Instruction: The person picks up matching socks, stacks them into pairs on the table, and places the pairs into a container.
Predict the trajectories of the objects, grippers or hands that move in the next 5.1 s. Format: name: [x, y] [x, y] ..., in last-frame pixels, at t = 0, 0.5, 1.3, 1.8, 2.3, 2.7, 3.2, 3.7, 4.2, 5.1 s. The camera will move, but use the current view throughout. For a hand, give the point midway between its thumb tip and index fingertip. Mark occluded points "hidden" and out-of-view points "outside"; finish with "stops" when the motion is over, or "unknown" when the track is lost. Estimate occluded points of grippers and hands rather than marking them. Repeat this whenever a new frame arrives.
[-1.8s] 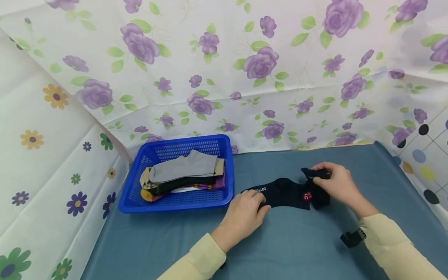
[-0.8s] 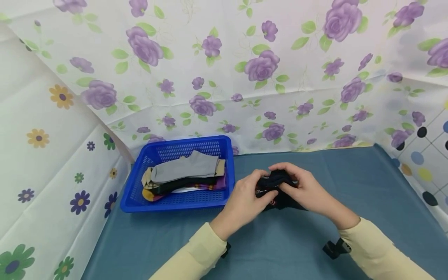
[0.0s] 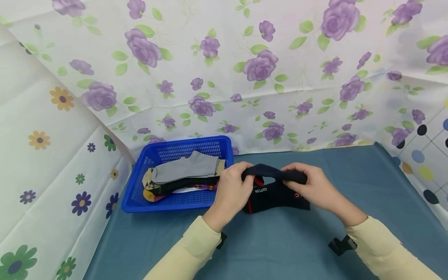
black sock with white lettering: [273, 172] [280, 172] [283, 179] [286, 177] [284, 184] [283, 185] [281, 191] [279, 192] [279, 192] [273, 193]
left hand: [253, 169] [252, 173] [269, 181] [262, 178] [257, 189] [254, 190] [251, 195] [249, 195] [249, 201] [259, 193]
right hand: [279, 176] [287, 168] [276, 175] [295, 168] [295, 176] [292, 178] [284, 183] [284, 182] [284, 181] [272, 189]

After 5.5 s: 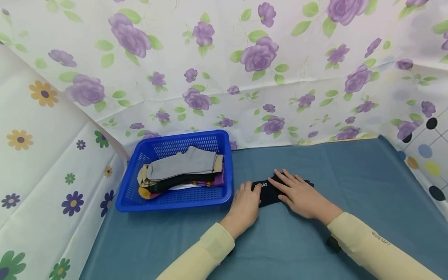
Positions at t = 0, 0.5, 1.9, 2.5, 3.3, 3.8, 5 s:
black sock with white lettering: [272, 192] [272, 192] [280, 190] [283, 194] [230, 155] [190, 149] [182, 162]
black sock with white lettering: hidden hidden [282, 198] [284, 202] [233, 163] [192, 156] [184, 168]
left hand: [257, 191] [255, 191] [248, 192] [249, 199] [198, 161] [161, 152] [154, 169]
right hand: [271, 187] [275, 188] [294, 190] [296, 194] [252, 161] [207, 150] [203, 159]

